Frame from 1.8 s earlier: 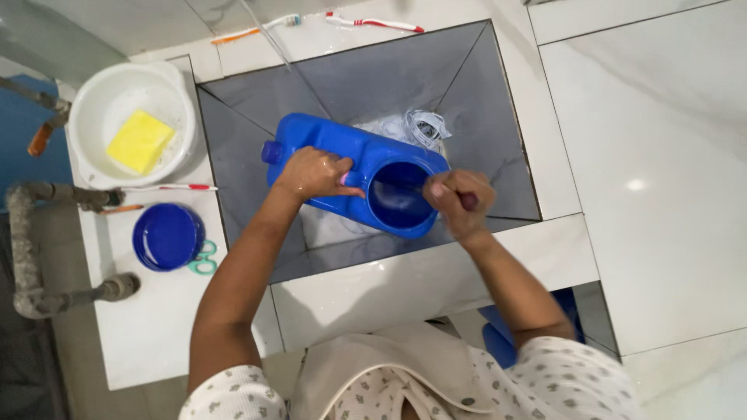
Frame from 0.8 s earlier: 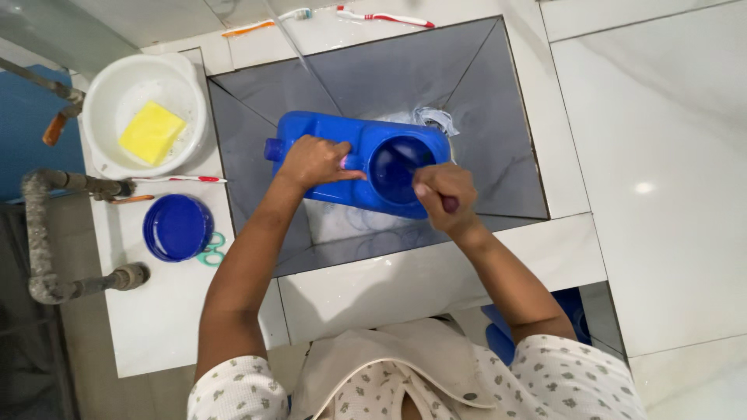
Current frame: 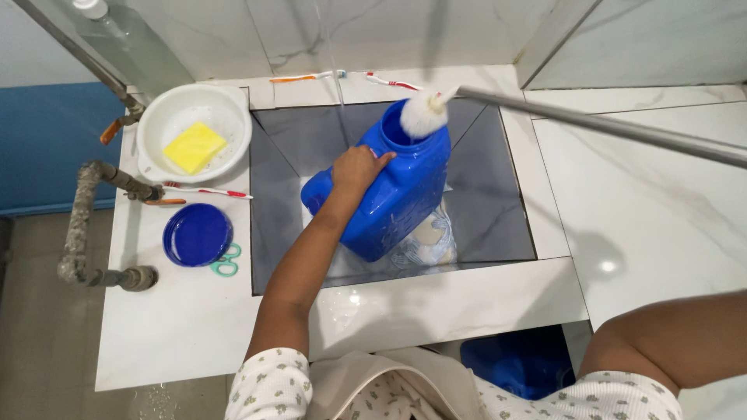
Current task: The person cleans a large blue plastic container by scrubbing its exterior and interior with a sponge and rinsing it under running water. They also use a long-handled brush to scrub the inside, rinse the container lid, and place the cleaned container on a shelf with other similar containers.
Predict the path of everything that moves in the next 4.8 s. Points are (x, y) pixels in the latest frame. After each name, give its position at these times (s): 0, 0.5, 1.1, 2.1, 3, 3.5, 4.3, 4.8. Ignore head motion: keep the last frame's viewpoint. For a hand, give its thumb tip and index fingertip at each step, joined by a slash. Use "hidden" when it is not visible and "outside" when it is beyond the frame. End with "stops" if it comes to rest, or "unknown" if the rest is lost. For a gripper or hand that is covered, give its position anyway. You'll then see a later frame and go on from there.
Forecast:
large blue plastic container: (383, 187) (370, 184) (360, 195) (356, 192) (369, 169) (388, 176) (359, 188) (355, 191)
long-handled brush with maroon grip: (595, 123) (491, 191) hidden hidden (445, 208) stops
left hand: (394, 155)/(367, 160) (347, 153)/(334, 166) (330, 164)/(316, 171) (351, 160)/(335, 146) (359, 128)/(351, 111) (386, 142)/(388, 120) (332, 173)/(318, 167) (318, 178)/(305, 181)
right hand: (720, 182)/(689, 190) (563, 201)/(536, 205) (328, 89)/(325, 96) (330, 83)/(328, 82) (346, 88)/(341, 95) (341, 81)/(334, 86) (335, 75)/(332, 85) (340, 74)/(338, 84)

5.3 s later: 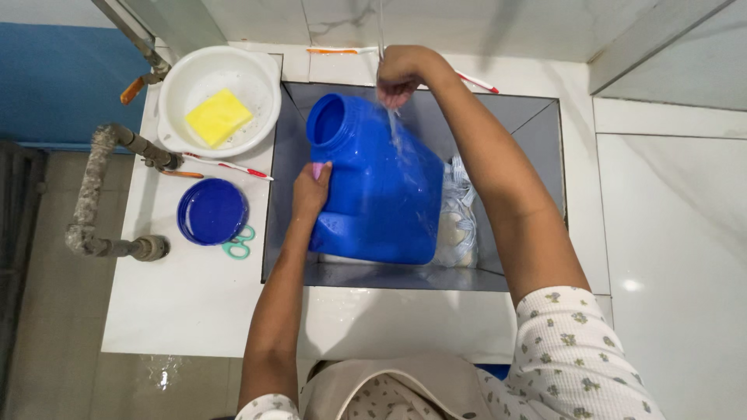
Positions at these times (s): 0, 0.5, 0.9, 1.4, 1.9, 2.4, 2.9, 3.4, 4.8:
large blue plastic container: (378, 187) (401, 176) (410, 184) (408, 174) (383, 175) (339, 101) (259, 99) (273, 97) (390, 155)
left hand: (329, 162)/(319, 171) (393, 133)/(380, 115) (417, 151)/(413, 131) (413, 136)/(404, 103) (363, 141)/(372, 156) (294, 194)/(315, 195) (170, 239)/(211, 226) (173, 236)/(210, 231) (218, 169)/(196, 104)
right hand: (390, 82)/(385, 97) (381, 86)/(375, 96) (362, 60)/(356, 58) (377, 74)/(372, 79) (364, 148)/(356, 110) (311, 4)/outside outside outside (478, 97)/(467, 85)

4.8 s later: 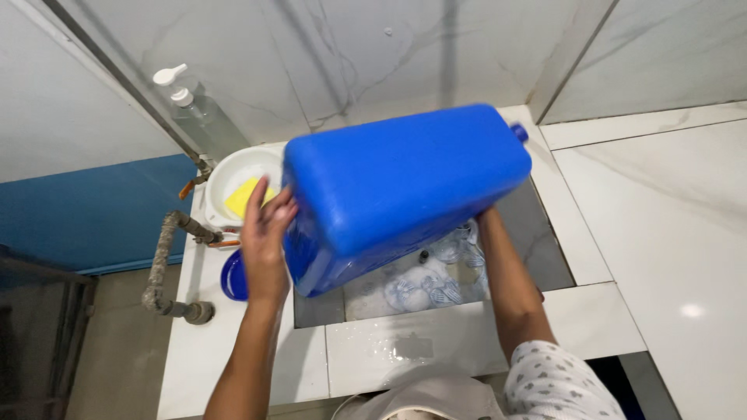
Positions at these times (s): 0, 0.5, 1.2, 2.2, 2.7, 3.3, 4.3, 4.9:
large blue plastic container: (397, 192) (437, 155) (410, 226) (402, 223) (406, 235) (389, 259) (248, 260) (245, 283)
scissors with mint-green handles: (280, 296) (280, 296) (280, 296) (280, 296) (277, 296) (326, 242) (427, 151) (449, 196)
left hand: (281, 206)/(263, 173) (524, 101)/(484, 50) (405, 215)/(390, 202) (394, 192)/(384, 186) (406, 246)/(393, 237) (387, 263)/(378, 252) (138, 277)/(133, 277) (155, 283)/(151, 290)
right hand: (457, 143)/(448, 139) (462, 166)/(455, 159) (397, 198)/(395, 165) (378, 151)/(378, 158) (291, 298)/(297, 286) (345, 243)/(347, 236) (429, 160)/(427, 146) (465, 207)/(451, 188)

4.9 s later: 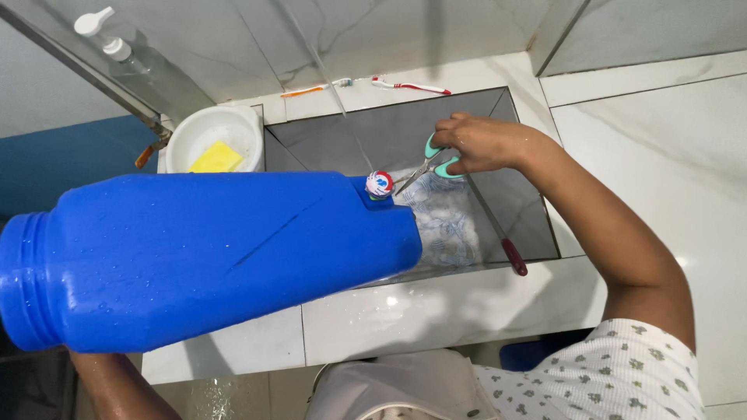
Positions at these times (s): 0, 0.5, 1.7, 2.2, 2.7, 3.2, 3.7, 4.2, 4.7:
large blue plastic container: (210, 257) (227, 251) (264, 245) (307, 236) (283, 218) (354, 214) (377, 201) (378, 180) (388, 174)
scissors with mint-green handles: (430, 166) (423, 173) (461, 178) (408, 158) (420, 145) (356, 90) hidden hidden hidden
left hand: (103, 265)/(102, 271) (107, 267)/(110, 279) (130, 268)/(128, 288) (207, 257)/(184, 269) (208, 248)/(199, 253) (305, 227)/(298, 219) (358, 194)/(351, 198) (361, 163)/(346, 163) (378, 148)/(363, 139)
right hand: (451, 174)/(436, 150) (444, 173)/(426, 161) (459, 193)/(467, 182) (411, 170)/(409, 163) (421, 150)/(429, 159) (369, 93)/(368, 88) (342, 99)/(339, 103) (346, 86)/(344, 96) (347, 82)/(344, 90)

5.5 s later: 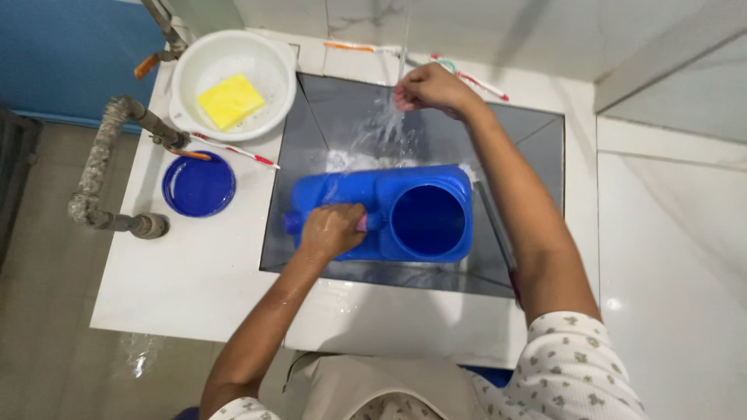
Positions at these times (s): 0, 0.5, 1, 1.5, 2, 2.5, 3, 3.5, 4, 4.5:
large blue plastic container: (379, 213) (342, 205) (392, 196) (387, 182) (416, 175) (400, 171) (372, 128) (266, 96) (273, 99) (305, 101)
left hand: (363, 223)/(358, 218) (315, 196)/(298, 216) (352, 187)/(343, 180) (349, 171)/(346, 177) (407, 133)/(403, 107) (383, 165)/(372, 159) (303, 184)/(322, 188) (156, 224)/(188, 211) (175, 241)/(186, 219) (208, 232)/(218, 209)
right hand: (409, 86)/(401, 94) (446, 180)/(449, 167) (450, 87)/(448, 91) (395, 66)/(390, 80) (392, 57)/(387, 69) (389, 158)/(375, 114) (379, 38)/outside outside outside outside

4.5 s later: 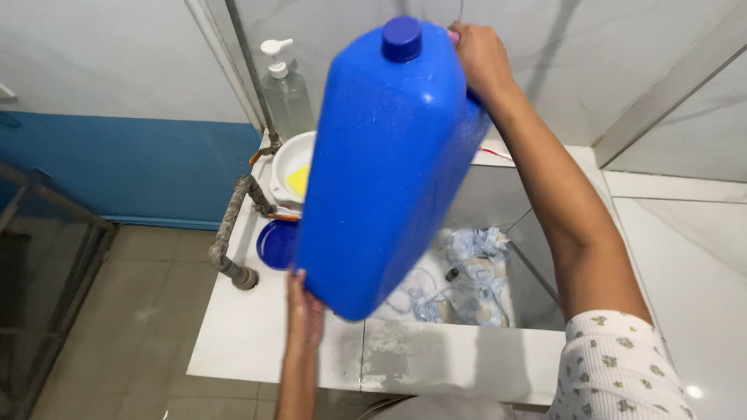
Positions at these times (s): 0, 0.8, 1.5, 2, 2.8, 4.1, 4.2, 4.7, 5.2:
large blue plastic container: (385, 169) (473, 195) (497, 190) (491, 192) (508, 193) (500, 194) (500, 195) (502, 198) (526, 157)
orange valve lever: (285, 217) (285, 217) (269, 200) (251, 198) (262, 199) (260, 199) (261, 198) (262, 202) (266, 209)
left hand: (302, 271)/(303, 259) (343, 208)/(325, 180) (273, 185)/(274, 187) (245, 187)/(237, 179) (268, 196)/(238, 185) (268, 198)/(238, 182) (268, 197)/(238, 181) (272, 204)/(251, 186) (299, 178)/(298, 160)
right hand: (435, 45)/(449, 52) (397, 123)/(407, 121) (459, 214)/(452, 220) (459, 220)/(452, 225) (460, 224)/(455, 227) (460, 227)/(456, 225) (460, 227)/(456, 225) (461, 229)/(458, 225) (457, 212)/(453, 206)

